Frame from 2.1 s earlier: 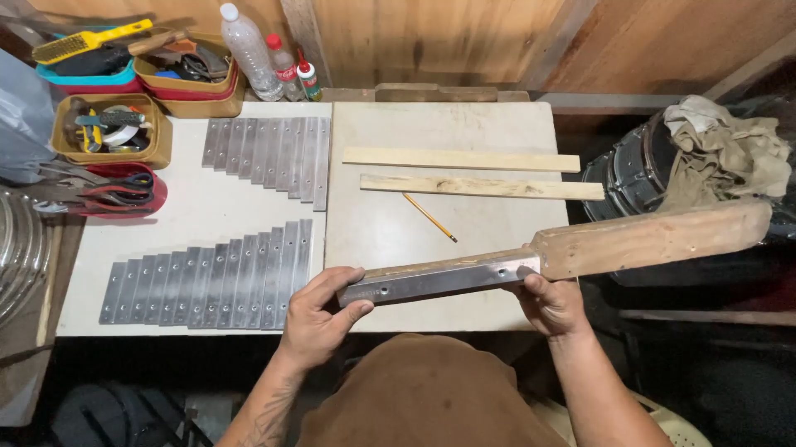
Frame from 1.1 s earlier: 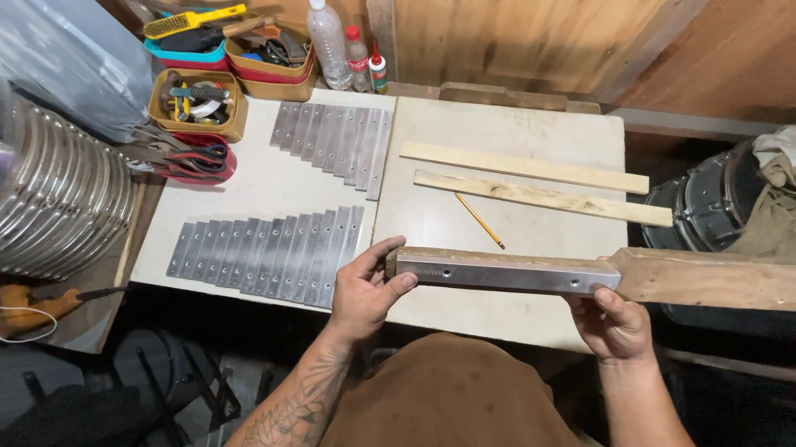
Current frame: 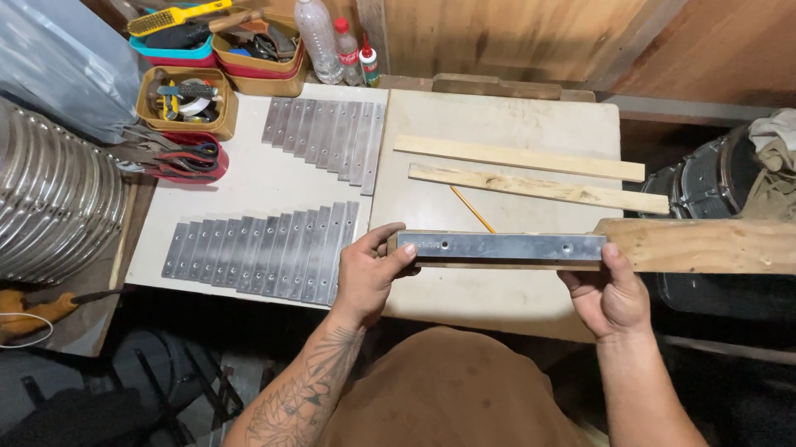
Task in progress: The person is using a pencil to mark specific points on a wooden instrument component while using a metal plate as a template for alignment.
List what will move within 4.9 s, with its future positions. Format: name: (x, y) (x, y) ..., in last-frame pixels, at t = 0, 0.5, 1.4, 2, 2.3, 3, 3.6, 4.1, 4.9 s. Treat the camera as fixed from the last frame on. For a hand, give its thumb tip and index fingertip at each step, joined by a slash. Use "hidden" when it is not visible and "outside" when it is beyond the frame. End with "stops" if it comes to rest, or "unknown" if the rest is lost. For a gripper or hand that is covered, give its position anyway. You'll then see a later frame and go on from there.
paddle-shaped wooden piece: (624, 245) (627, 249) (640, 258) (624, 249) (627, 254) (627, 255) (660, 276) (674, 274) (635, 271)
long metal plate with two holes: (502, 246) (502, 252) (511, 264) (505, 250) (506, 255) (505, 258) (520, 281) (535, 282) (488, 269)
left hand: (411, 248)/(401, 229) (409, 252)/(400, 230) (418, 265)/(410, 232) (415, 252)/(411, 236) (413, 254)/(411, 236) (412, 260)/(409, 235) (412, 282)/(413, 245) (423, 289)/(424, 251) (392, 265)/(389, 233)
right hand: (610, 243)/(588, 230) (611, 248)/(591, 231) (616, 268)/(592, 235) (607, 250)/(595, 242) (608, 256)/(591, 246) (605, 259)/(590, 243) (633, 299)/(620, 260) (649, 298)/(633, 262) (592, 285)/(603, 254)

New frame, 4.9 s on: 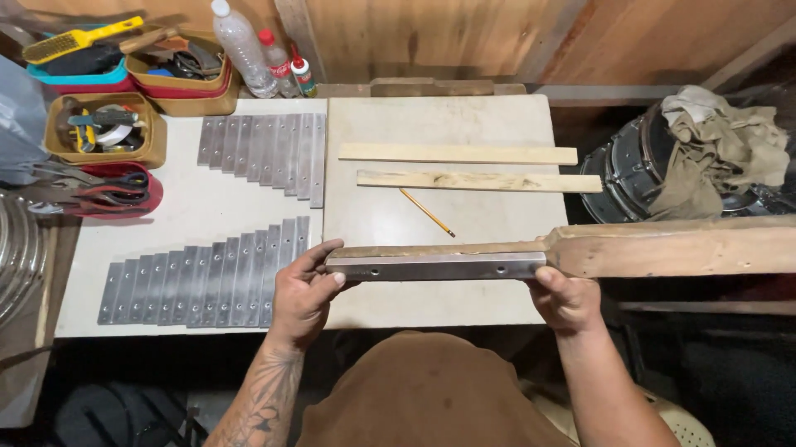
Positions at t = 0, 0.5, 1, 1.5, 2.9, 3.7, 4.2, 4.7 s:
paddle-shaped wooden piece: (570, 252) (561, 239) (545, 240) (552, 243) (547, 240) (542, 238) (559, 243) (600, 252)
long metal plate with two holes: (437, 268) (434, 257) (426, 252) (427, 256) (425, 253) (423, 249) (442, 264) (473, 284)
left hand: (343, 277)/(337, 245) (341, 270)/(340, 246) (343, 262)/(341, 246) (334, 269)/(329, 246) (337, 266)/(335, 246) (351, 263)/(324, 229) (375, 307)/(358, 245) (364, 307)/(360, 267)
right hand: (534, 271)/(539, 239) (542, 257)/(532, 247) (519, 249)/(522, 238) (520, 251)/(522, 230) (521, 246)/(529, 227) (517, 247)/(514, 234) (535, 253)/(529, 230) (579, 274)/(576, 235)

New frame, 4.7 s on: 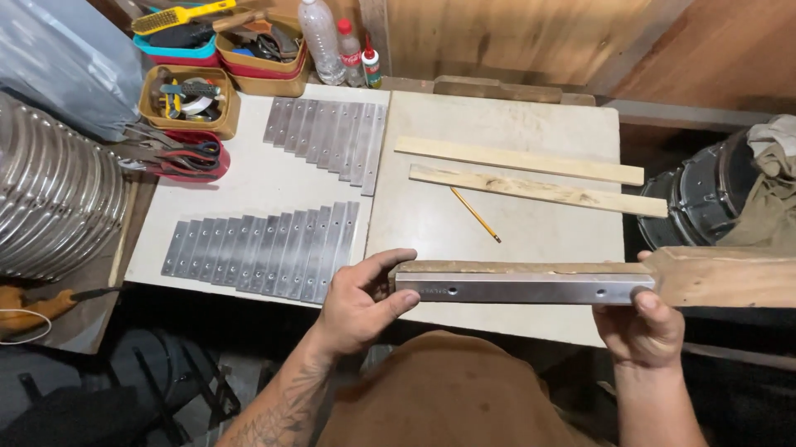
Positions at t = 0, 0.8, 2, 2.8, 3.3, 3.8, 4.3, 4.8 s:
paddle-shaped wooden piece: (672, 276) (680, 279) (641, 258) (641, 262) (637, 263) (637, 266) (674, 292) (680, 304)
long metal plate with two holes: (525, 289) (534, 290) (513, 266) (511, 269) (509, 268) (511, 270) (529, 303) (523, 319)
left hand: (414, 295)/(414, 256) (422, 299)/(423, 258) (419, 270)/(416, 249) (413, 267)/(407, 243) (414, 269)/(410, 246) (419, 271)/(413, 251) (421, 308)/(422, 272) (416, 325)/(421, 295)
right hand: (640, 296)/(641, 256) (649, 298)/(649, 256) (618, 266)/(610, 247) (591, 273)/(599, 239) (587, 274)/(586, 246) (588, 274)/(587, 246) (615, 316)/(622, 273) (612, 332)/(621, 288)

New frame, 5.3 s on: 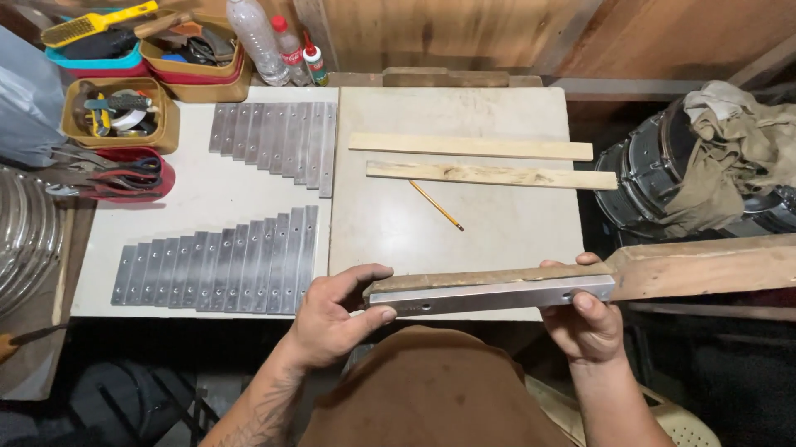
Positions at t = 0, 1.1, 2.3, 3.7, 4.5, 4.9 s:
paddle-shaped wooden piece: (631, 272) (606, 260) (569, 264) (639, 256) (664, 291) (586, 280)
long metal plate with two holes: (493, 297) (478, 289) (463, 302) (515, 296) (512, 308) (453, 305)
yellow pencil: (437, 205) (437, 205) (437, 205) (440, 200) (396, 201) (351, 196)
left hand: (389, 312)/(390, 274) (396, 311)/(384, 271) (413, 319)/(406, 305) (451, 213)/(447, 210) (401, 222)/(400, 213) (359, 232)/(364, 189)
right hand: (579, 298)/(582, 259) (560, 285)/(563, 248) (522, 293)/(525, 258) (526, 295)/(526, 272) (509, 319)/(528, 283) (460, 318)/(464, 280)

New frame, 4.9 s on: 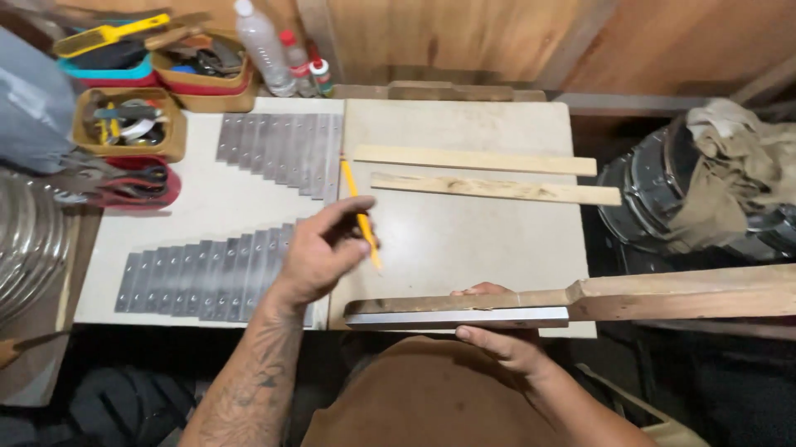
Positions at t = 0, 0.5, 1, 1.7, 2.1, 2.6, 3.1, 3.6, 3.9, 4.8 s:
paddle-shaped wooden piece: (591, 298) (558, 303) (562, 295) (522, 224) (508, 215) (536, 207) (604, 220) (598, 213) stops
long metal plate with two holes: (458, 319) (434, 328) (444, 325) (408, 278) (397, 274) (417, 267) (474, 263) (472, 255) stops
yellow pencil: (359, 211) (384, 300) (411, 304) (370, 260) (364, 262) (279, 256) (300, 271) (319, 254) (318, 253) (317, 261)
left hand: (366, 245)/(372, 203) (424, 293)/(438, 301) (466, 305)/(477, 296) (423, 251)/(438, 248) (415, 249)/(430, 246) (344, 223)/(357, 205) (369, 255)/(384, 248) (373, 249)/(385, 251) (370, 246)/(382, 245) (373, 256)/(389, 253)
right hand: (464, 333)/(469, 294) (434, 338)/(432, 320) (455, 337)/(450, 325) (429, 311)/(421, 284) (404, 293)/(396, 254) (418, 284)/(419, 236) (473, 282)/(483, 233) (475, 272)/(486, 226) (472, 268)/(483, 220) (470, 265)/(479, 219)

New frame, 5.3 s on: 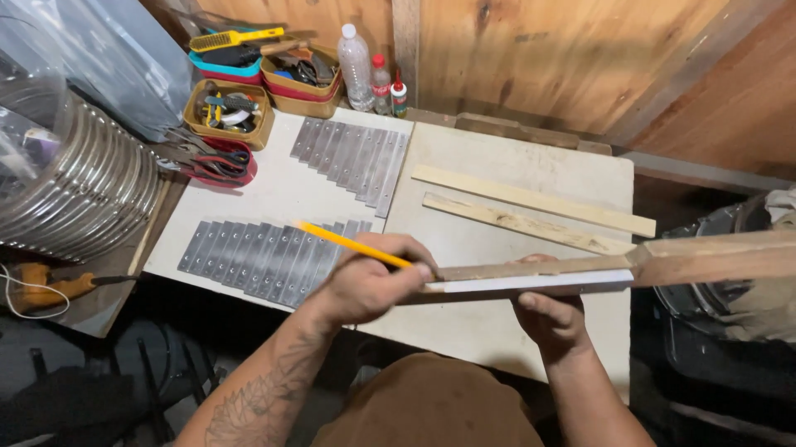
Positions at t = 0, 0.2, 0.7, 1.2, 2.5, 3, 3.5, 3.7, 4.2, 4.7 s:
paddle-shaped wooden piece: (650, 262) (652, 265) (648, 267) (658, 272) (643, 270) (624, 294) (616, 298) (616, 298) (615, 294) (613, 289)
long metal plate with two holes: (516, 287) (518, 267) (520, 264) (529, 266) (514, 266) (492, 274) (483, 278) (484, 277) stops
yellow pencil: (364, 250) (344, 232) (397, 223) (382, 265) (436, 337) (522, 375) (520, 377) (518, 376) (521, 371) (524, 368)
left hand: (423, 272)/(436, 272) (386, 237)/(405, 236) (389, 242)/(402, 222) (448, 337)/(421, 282) (456, 317)/(460, 301) (533, 357)/(522, 364) (527, 355)/(516, 364) (527, 352)/(514, 362) (535, 351)/(516, 357) (537, 350)/(523, 347)
right hand: (518, 301)/(532, 262) (528, 284)/(530, 245) (528, 273)/(531, 240) (542, 270)/(542, 248) (519, 268)/(534, 264) (497, 279)/(535, 317) (491, 289)/(505, 313) (490, 287)/(514, 317) (491, 284)/(509, 310) (486, 280)/(511, 309)

